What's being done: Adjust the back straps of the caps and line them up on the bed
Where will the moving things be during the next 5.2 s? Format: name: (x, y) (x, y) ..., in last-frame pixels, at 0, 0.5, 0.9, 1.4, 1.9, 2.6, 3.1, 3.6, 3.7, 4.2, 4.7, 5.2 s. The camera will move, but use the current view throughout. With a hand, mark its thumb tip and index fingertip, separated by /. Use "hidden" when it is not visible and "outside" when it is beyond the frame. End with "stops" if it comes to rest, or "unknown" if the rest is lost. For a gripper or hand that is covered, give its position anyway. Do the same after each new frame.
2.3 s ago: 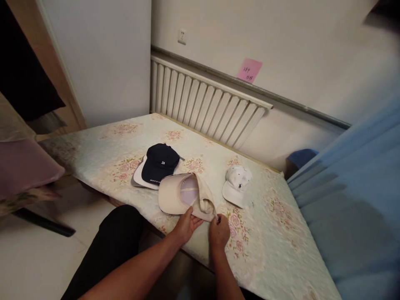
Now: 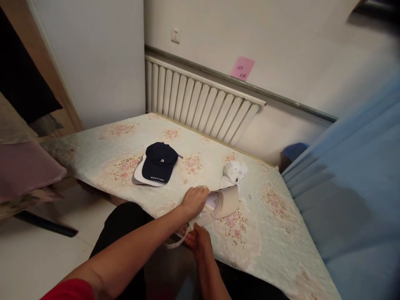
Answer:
beige baseball cap: (217, 204) (212, 197) (211, 198) (213, 202) (213, 203) (211, 202) stops
left hand: (205, 195)/(207, 193) (203, 225)/(207, 221) (203, 225)/(207, 220) (202, 226)/(205, 220) (196, 231)/(201, 225) (193, 234)/(199, 228) (180, 234)/(187, 229) (171, 225)/(172, 229) (174, 225)/(175, 227) (181, 220)/(175, 222) stops
right hand: (194, 222)/(193, 226) (194, 227)/(192, 232) (211, 225)/(208, 219) (206, 229)/(203, 218) (207, 231)/(203, 218) (202, 237)/(197, 222) (200, 238)/(195, 224) (198, 239)/(192, 224) (198, 239)/(191, 224) (197, 239)/(191, 224) (196, 240)/(189, 225) (196, 241)/(188, 225)

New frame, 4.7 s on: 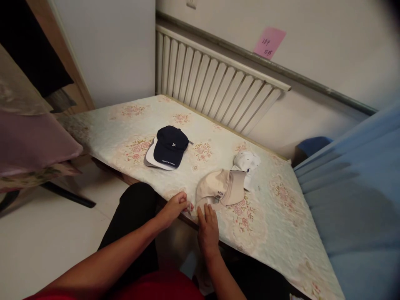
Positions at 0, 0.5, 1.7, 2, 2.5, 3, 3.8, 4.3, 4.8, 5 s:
beige baseball cap: (220, 188) (220, 188) (221, 186) (220, 186) (215, 181) (215, 182) (214, 181) (212, 177) (208, 164) (209, 161)
left hand: (192, 203)/(188, 203) (190, 203)/(186, 204) (205, 197)/(203, 198) (210, 199)/(207, 200) (207, 193)/(207, 195) (205, 191)/(206, 193) (204, 188)/(204, 190) (203, 187)/(204, 189) (197, 170)/(196, 172) (195, 170)/(195, 173)
right hand: (204, 222)/(198, 208) (204, 223)/(197, 208) (201, 227)/(196, 207) (202, 227)/(196, 208) (221, 212)/(220, 206) (216, 196)/(215, 193) (218, 191)/(223, 189) (214, 179)/(215, 183) (218, 155)/(221, 155) (209, 159)/(212, 160)

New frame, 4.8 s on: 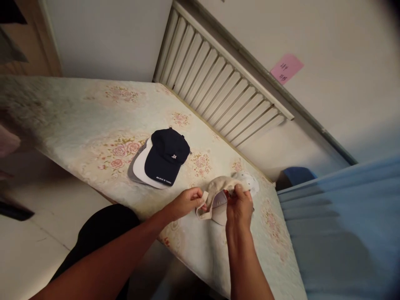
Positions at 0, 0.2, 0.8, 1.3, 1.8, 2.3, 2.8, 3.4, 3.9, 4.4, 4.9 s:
beige baseball cap: (221, 195) (221, 190) (207, 190) (206, 189) (216, 196) (217, 205) stops
left hand: (206, 201)/(204, 203) (200, 199)/(201, 202) (205, 206)/(204, 212) (201, 198)/(199, 203) (208, 208)/(211, 208) (205, 200)/(208, 197) (203, 197)/(205, 198) unknown
right hand: (234, 185)/(236, 185) (222, 189)/(224, 189) (206, 193)/(207, 193) (202, 193)/(202, 197) (233, 195)/(233, 192) (231, 209)/(231, 203) (240, 213)/(235, 204) (229, 212)/(229, 203) (230, 212)/(229, 204) (239, 217)/(236, 208) (240, 217)/(238, 208)

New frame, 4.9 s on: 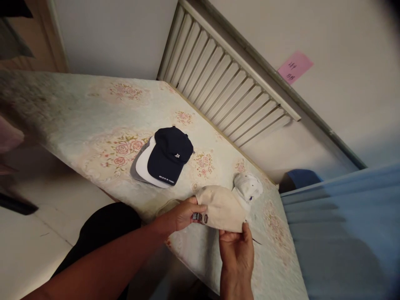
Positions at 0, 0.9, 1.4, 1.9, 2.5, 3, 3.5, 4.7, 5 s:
left hand: (208, 208)/(212, 202) (208, 210)/(210, 205) (210, 214)/(211, 211) (209, 214)/(210, 211) (209, 211)/(209, 212) (210, 211)/(207, 212) (210, 211)/(206, 213) (210, 216)/(212, 217) (209, 215)/(210, 216)
right hand: (244, 219)/(241, 210) (241, 219)/(240, 210) (243, 218)/(241, 211) (243, 219)/(241, 210) (221, 215)/(221, 208) (222, 216)/(222, 211) (214, 217)/(215, 223) (214, 220)/(214, 216) (211, 221)/(211, 219)

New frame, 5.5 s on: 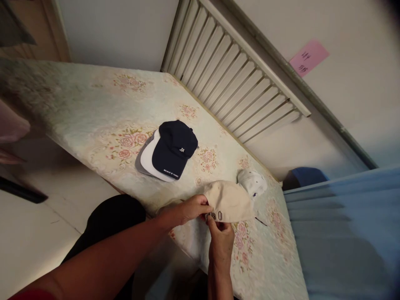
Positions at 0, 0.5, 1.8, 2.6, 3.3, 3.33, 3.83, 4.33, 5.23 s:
beige baseball cap: (229, 201) (229, 200) (227, 198) (224, 194) (224, 194) (224, 194) (221, 191) stops
left hand: (214, 210)/(214, 210) (215, 210)/(212, 212) (216, 211)/(210, 214) (172, 206)/(183, 211) (206, 202)/(206, 203) (207, 201)/(207, 201) (208, 212)/(205, 219) stops
right hand: (209, 214)/(210, 214) (217, 213)/(211, 215) (220, 212)/(215, 217) (219, 208)/(218, 213) (216, 207)/(214, 210) (216, 207)/(214, 210) (219, 205)/(218, 208) stops

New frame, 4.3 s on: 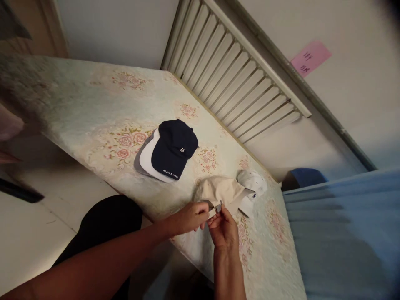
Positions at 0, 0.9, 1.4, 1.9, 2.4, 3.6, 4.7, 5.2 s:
left hand: (207, 215)/(206, 222) (210, 214)/(208, 220) (210, 214)/(209, 219) (210, 213)/(208, 217) (212, 209)/(207, 214) (211, 210)/(208, 214) (208, 211)/(205, 212) (208, 211)/(206, 211)

